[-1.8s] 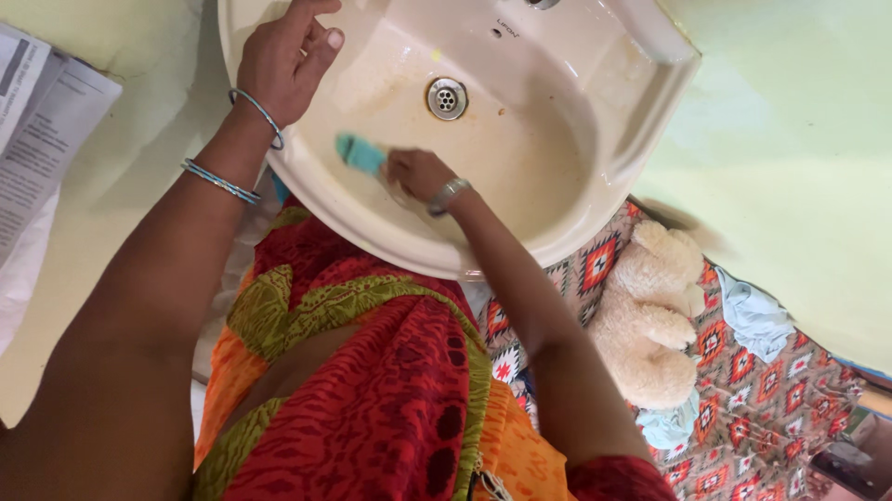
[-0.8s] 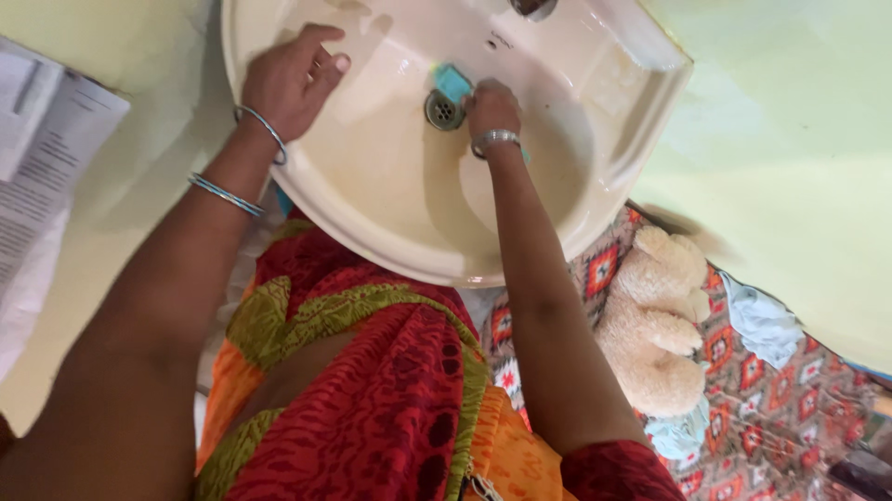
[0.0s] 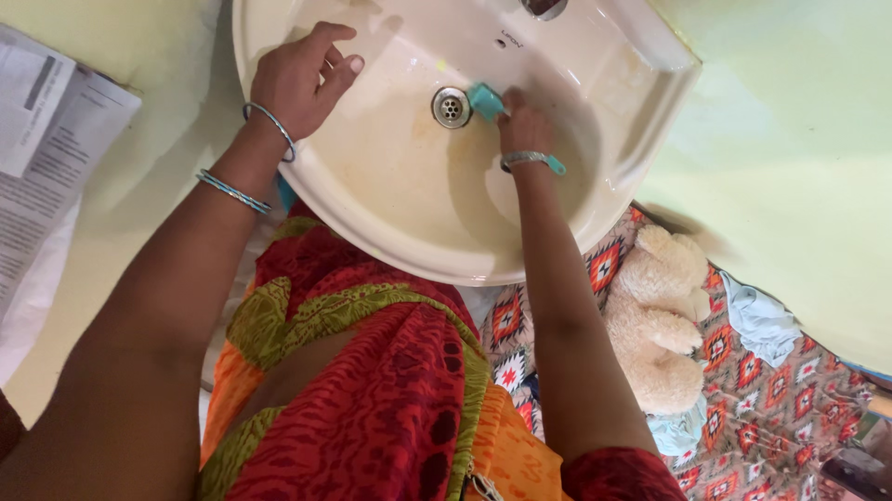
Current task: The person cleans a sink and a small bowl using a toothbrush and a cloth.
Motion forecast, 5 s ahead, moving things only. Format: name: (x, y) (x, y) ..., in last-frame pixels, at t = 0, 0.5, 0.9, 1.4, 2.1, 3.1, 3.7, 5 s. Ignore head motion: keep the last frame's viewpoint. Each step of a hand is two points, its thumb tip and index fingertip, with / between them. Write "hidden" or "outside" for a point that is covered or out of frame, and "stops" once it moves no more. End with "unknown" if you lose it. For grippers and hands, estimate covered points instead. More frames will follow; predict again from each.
teal scrub brush: (492, 106) (525, 135) (428, 58) (414, 3) (586, 114) (566, 141) (583, 132) (404, 185)
left hand: (358, 62)/(347, 37) (362, 65)/(352, 40) (349, 41)/outside (350, 44)/outside (355, 46)/(353, 21) (359, 51)/(357, 43) stops
right hand: (497, 117)/(506, 103) (528, 140)/(536, 129) (432, 68)/(440, 51) (426, 18)/outside (595, 118)/(607, 113) (582, 131)/(580, 123) (589, 136)/(598, 126) (419, 190)/(427, 179)

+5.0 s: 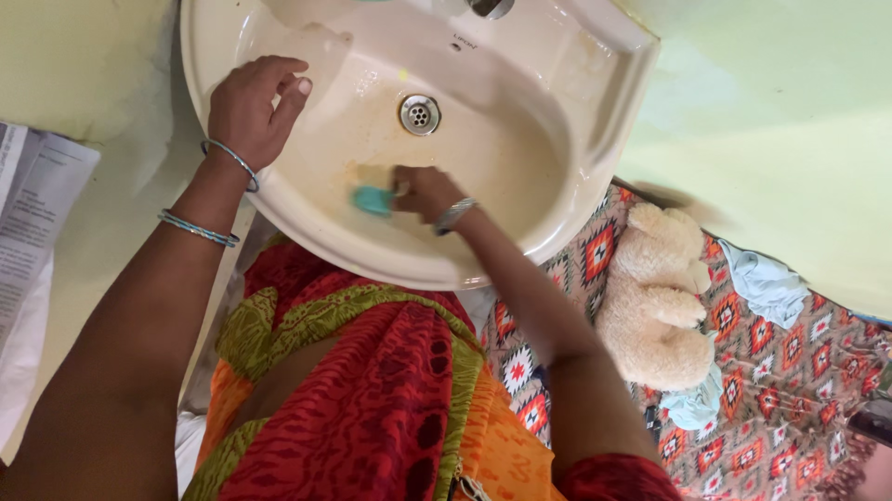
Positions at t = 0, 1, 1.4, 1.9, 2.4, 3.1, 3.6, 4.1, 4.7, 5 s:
teal scrub brush: (382, 202) (513, 135) (452, 96) (349, 176) (446, 151) (453, 146) (428, 210) (440, 105) (332, 129) (332, 129)
green plastic bowl: outside outside outside outside outside outside outside outside outside (357, 32)
maroon cloth: hidden hidden hidden hidden hidden outside outside outside outside (371, 64)
left hand: (305, 85)/(301, 71) (301, 78)/(297, 67) (304, 81)/(297, 67) (300, 79)/(293, 65) (302, 85)/(292, 74) (301, 94)/(289, 79) (333, 35)/(332, 7) outside outside (356, 15)/(355, 6)
right hand: (398, 205)/(404, 192) (529, 144)/(530, 123) (464, 104)/(470, 85) (365, 176)/(373, 170) (456, 143)/(458, 142) (469, 142)/(469, 136) (441, 212)/(443, 207) (458, 147)/(459, 129) outside/(406, 5) (408, 98)/(404, 94)

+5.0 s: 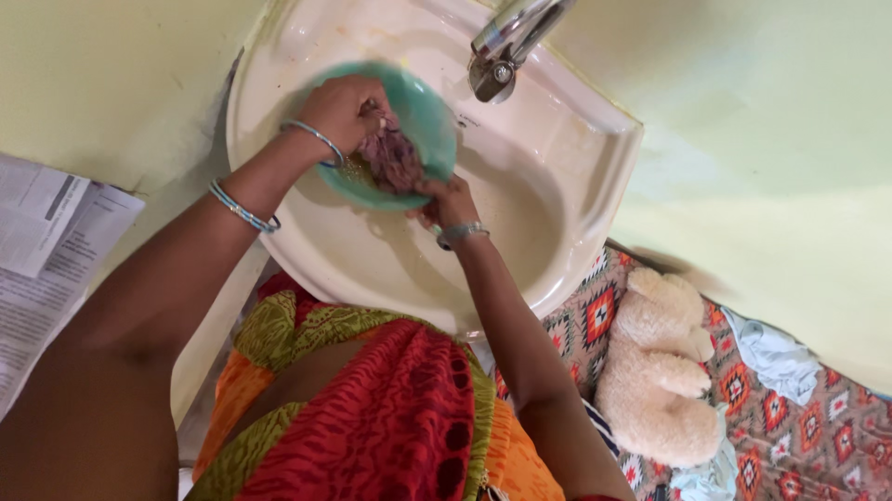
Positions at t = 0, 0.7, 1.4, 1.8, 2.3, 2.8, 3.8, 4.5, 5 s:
green plastic bowl: (382, 136) (451, 227) (430, 262) (433, 240) (422, 216) (428, 210) (466, 145) (470, 173) (466, 187)
maroon cloth: (390, 156) (468, 250) (613, 460) (539, 254) (503, 301) (518, 278) stops
left hand: (380, 119)/(380, 112) (446, 200)/(454, 195) (525, 222)/(530, 214) (462, 226)/(481, 189) (375, 222)/(360, 199) (392, 241)/(377, 195) (407, 168)/(405, 116) (410, 174)/(415, 138) (412, 186)/(417, 147)
right hand: (421, 182)/(418, 178) (482, 258)/(480, 253) (431, 262)/(442, 234) (555, 216)/(539, 185) (499, 256)/(487, 234) (411, 206)/(424, 198) (570, 60)/(572, 58) (523, 83)/(525, 94) (504, 145)/(504, 140)

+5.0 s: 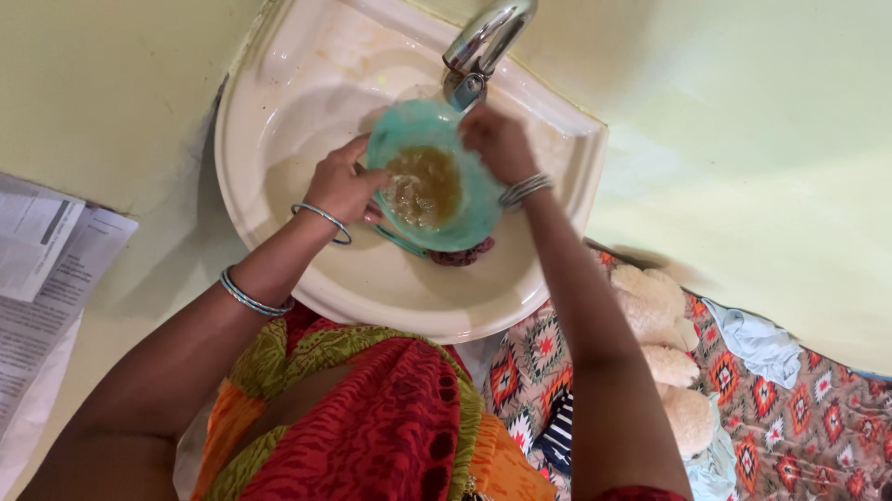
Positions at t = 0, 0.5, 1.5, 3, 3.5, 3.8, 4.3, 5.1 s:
green plastic bowl: (435, 177) (445, 187) (389, 194) (365, 157) (365, 149) (367, 149) (358, 143) (352, 151)
left hand: (380, 180)/(383, 142) (391, 192)/(393, 151) (346, 210)/(342, 167) (320, 170)/(305, 120) (320, 164)/(309, 118) (320, 163)/(310, 121) (310, 159)/(302, 120) (308, 168)/(302, 126)
right hand: (470, 133)/(470, 128) (513, 126)/(500, 114) (485, 162)/(541, 122) (325, 58)/outside (366, 78)/(400, 31) (335, 51)/outside (396, 83)/(432, 30) (342, 72)/(379, 17)

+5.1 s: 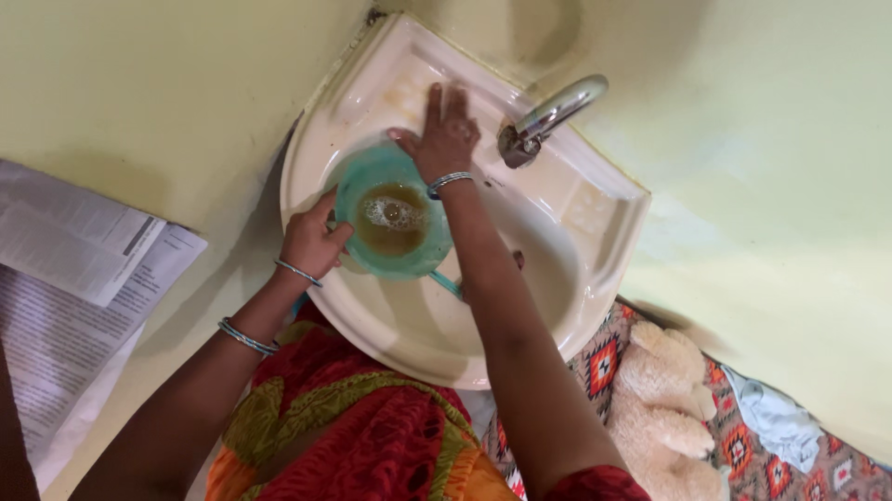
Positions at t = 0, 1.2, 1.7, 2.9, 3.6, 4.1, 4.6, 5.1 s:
green plastic bowl: (392, 212) (429, 234) (449, 226) (401, 248) (419, 251) (460, 261) (448, 248) (455, 249)
left hand: (347, 226)/(347, 185) (374, 233)/(379, 220) (396, 231)/(403, 208) (353, 251)/(358, 223) (370, 256)/(375, 226) (413, 259)/(419, 234) (402, 249)/(406, 223) (407, 249)/(414, 223)
right hand: (391, 134)/(432, 87) (436, 186)/(424, 194) (570, 88)/(553, 97) (521, 234)/(575, 198) (526, 232)/(595, 198) (572, 236)/(615, 210) (552, 180)/(585, 149) (578, 216)/(613, 180)

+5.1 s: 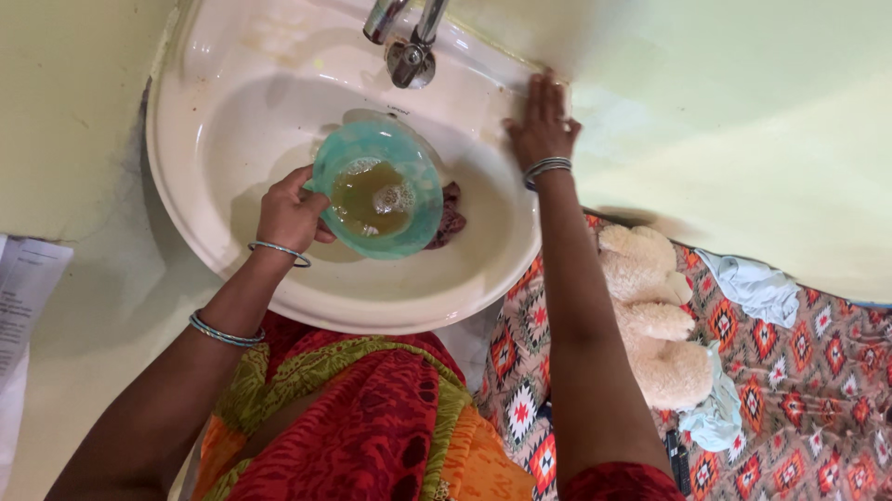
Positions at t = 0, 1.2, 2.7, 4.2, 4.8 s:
green plastic bowl: (378, 188) (425, 223) (433, 240) (425, 238) (419, 246)
left hand: (324, 199)/(326, 168) (378, 231)/(379, 196) (385, 260)/(383, 208) (377, 260)/(379, 213) (371, 273)/(369, 226)
right hand: (508, 124)/(537, 75) (556, 131)/(575, 112) (506, 215)/(558, 186) (501, 248)/(539, 220) (513, 196)/(552, 169)

